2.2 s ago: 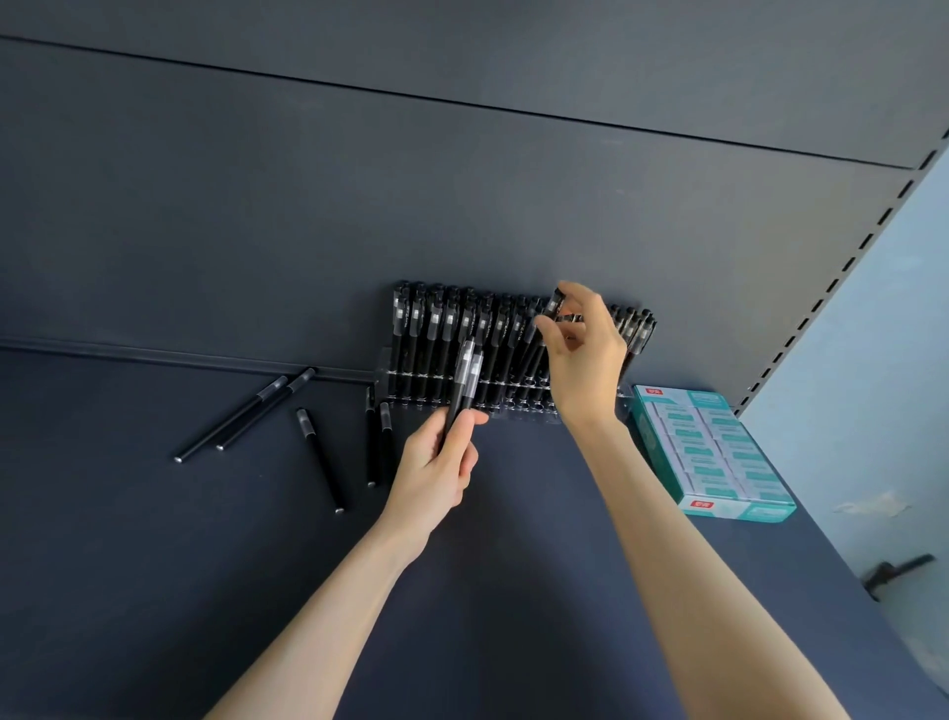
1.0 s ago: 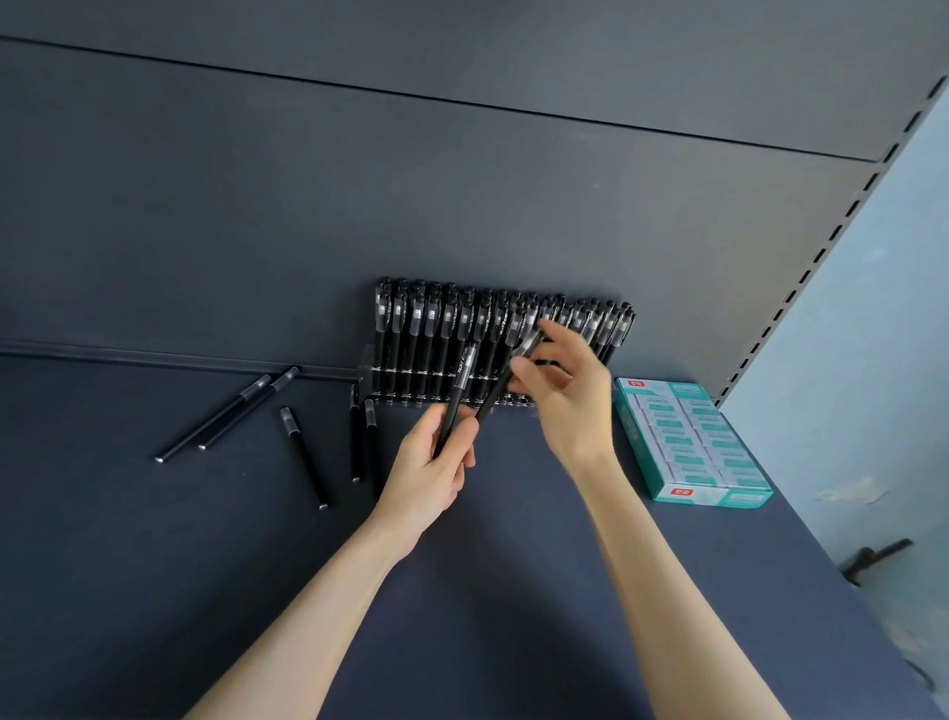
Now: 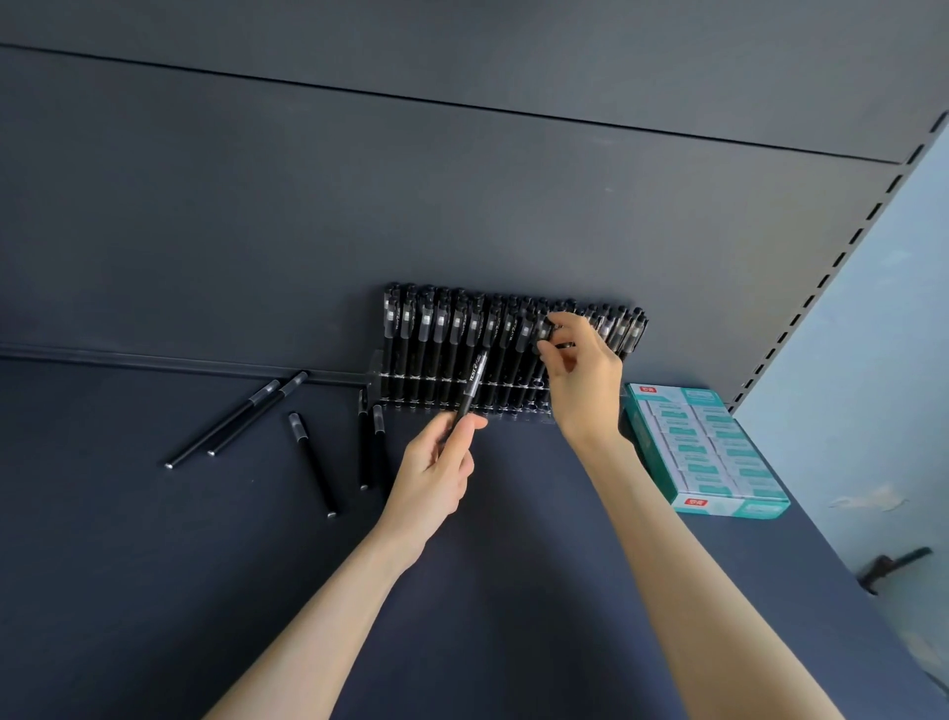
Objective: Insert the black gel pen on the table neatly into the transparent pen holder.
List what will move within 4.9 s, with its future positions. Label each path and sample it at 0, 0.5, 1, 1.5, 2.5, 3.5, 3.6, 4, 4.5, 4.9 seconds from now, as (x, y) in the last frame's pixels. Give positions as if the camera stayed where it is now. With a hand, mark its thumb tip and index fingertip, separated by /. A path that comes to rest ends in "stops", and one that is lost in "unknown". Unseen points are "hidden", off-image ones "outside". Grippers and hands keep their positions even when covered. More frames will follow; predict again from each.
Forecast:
black gel pen: (467, 401) (488, 414) (575, 340) (553, 345) hidden hidden hidden hidden hidden hidden
black gel pen: (222, 425) (222, 425) (222, 425) (222, 425) (222, 425) (219, 410) (216, 406) (244, 385) (505, 438) (517, 419)
black gel pen: (258, 413) (258, 413) (258, 413) (258, 413) (258, 413) (264, 413) (262, 409) (318, 364) (533, 408) (532, 392)
black gel pen: (383, 454) (383, 454) (383, 454) (383, 454) (383, 454) (330, 461) (331, 460) (355, 415) (581, 386) (625, 330)
left hand: (469, 415)/(487, 426) (493, 429)/(500, 441) (416, 387)/(356, 355) (409, 374)/(368, 354) (277, 422)/(238, 401) (247, 413)/(235, 419) (245, 410)/(234, 418) (298, 384)/(310, 399) (543, 434)/(532, 452) (528, 403)/(528, 414)
right hand: (548, 340)/(548, 316) (497, 385)/(508, 363) (598, 314)/(605, 291) (568, 315)/(571, 292) (380, 405)/(384, 402) (327, 419)/(352, 409) (332, 411)/(354, 404) (395, 358)/(390, 347) (596, 351)/(611, 327) (627, 314)/(647, 276)

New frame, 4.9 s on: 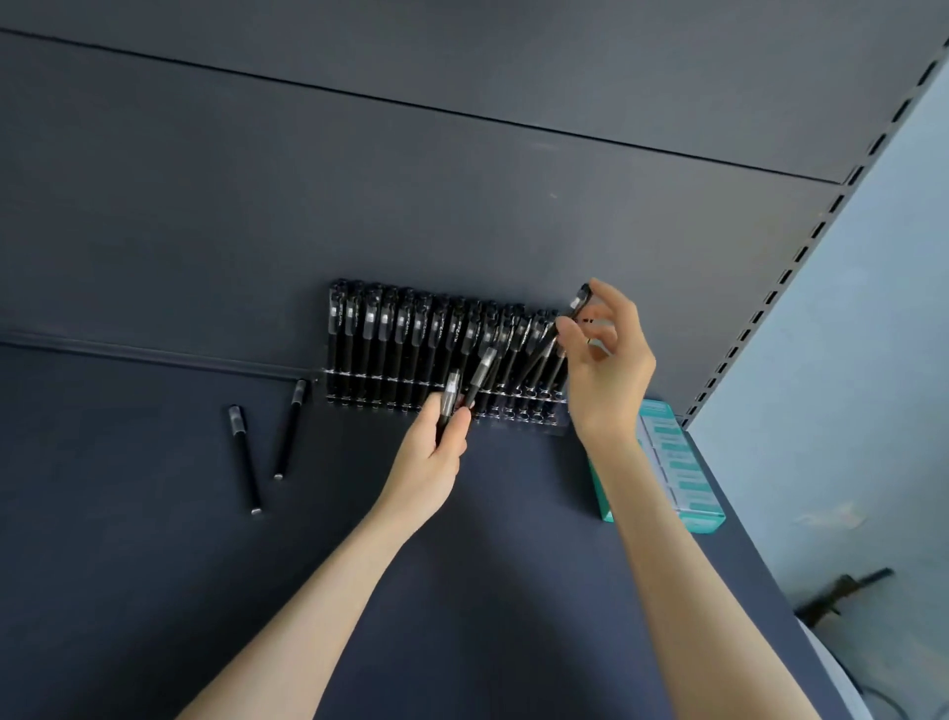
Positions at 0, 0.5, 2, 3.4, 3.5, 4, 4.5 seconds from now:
black gel pen: (443, 422) (436, 414) (455, 413) (527, 405) (547, 383) (563, 348) (549, 367)
black gel pen: (470, 395) (458, 384) (536, 349) hidden hidden hidden hidden
black gel pen: (553, 336) (515, 353) hidden hidden hidden hidden hidden
left hand: (464, 406)/(466, 418) (457, 403)/(444, 427) (465, 406)/(484, 406) (455, 415)/(453, 403) (420, 399)/(386, 381) (385, 373)/(311, 349) (377, 372)/(309, 351)
right hand: (565, 320)/(584, 283) (528, 332)/(534, 300) (546, 323)/(561, 297) (544, 366)/(561, 341) (563, 349)/(576, 324) (580, 318)/(589, 296) (560, 342)/(567, 320)

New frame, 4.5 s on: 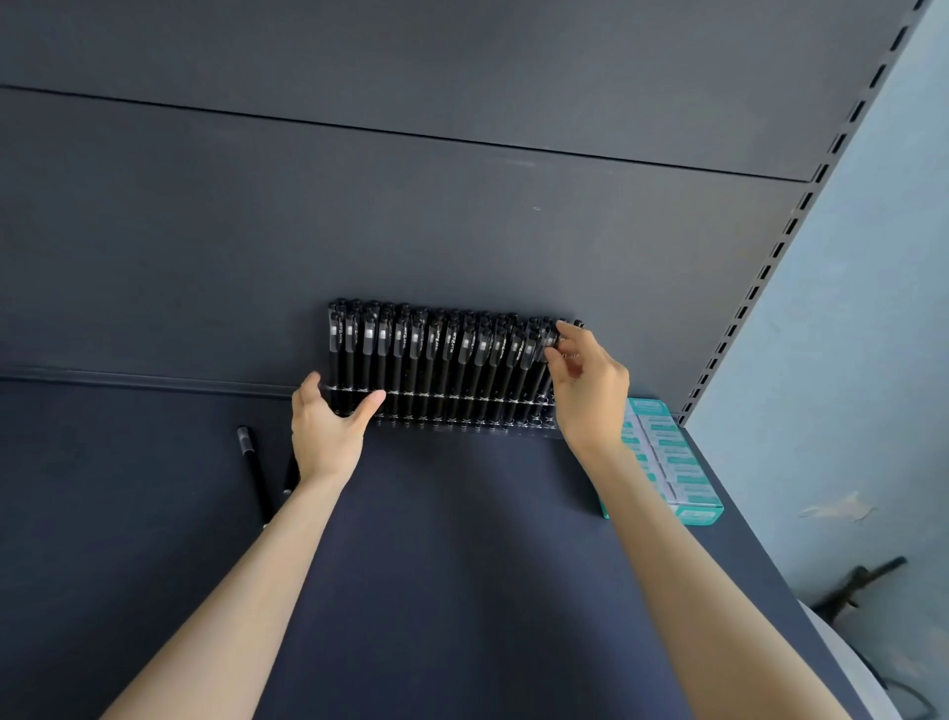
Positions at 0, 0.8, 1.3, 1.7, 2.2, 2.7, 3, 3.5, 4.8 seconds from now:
black gel pen: (255, 477) (255, 477) (255, 477) (224, 481) (191, 439) (349, 432) (501, 457) (525, 436) (502, 407)
black gel pen: (291, 472) (291, 472) (291, 472) (291, 439) (271, 431) (419, 448) (547, 445) (567, 414) (561, 378)
left hand: (379, 386)/(312, 369) (364, 397)/(310, 376) (256, 449)/(218, 438) (239, 452)/(232, 429) (197, 432)/(194, 442) (371, 443)/(362, 467) (524, 481)/(520, 498) (539, 455)/(538, 473) (496, 424)/(515, 430)
right hand: (553, 347)/(558, 325) (544, 366)/(546, 350) (339, 421)/(342, 421) (289, 443)/(310, 433) (283, 440)/(285, 444) (433, 428)/(414, 437) (550, 420)/(543, 435) (583, 372)/(590, 348) (567, 347)/(573, 324)

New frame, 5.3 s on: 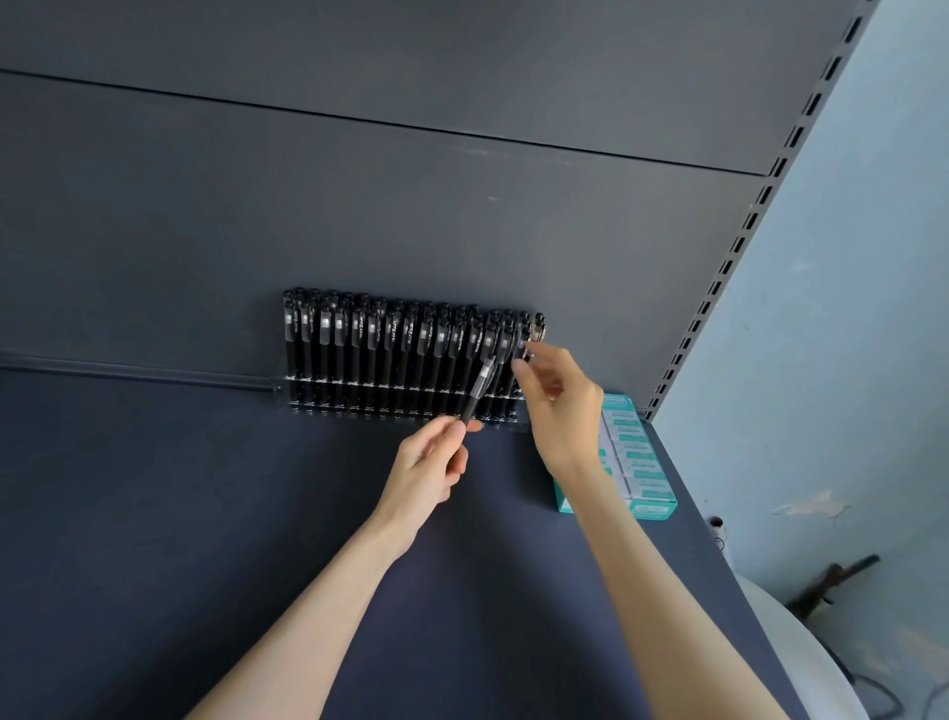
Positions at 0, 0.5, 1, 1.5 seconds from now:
black gel pen: (470, 407) (510, 401) (535, 346) (522, 365)
left hand: (462, 418)/(484, 425) (424, 413)/(409, 399) (354, 381)/(265, 362) (350, 380)/(268, 365)
right hand: (519, 361)/(521, 346) (527, 361)/(538, 332) (552, 312)/(565, 285) (538, 337)/(544, 309)

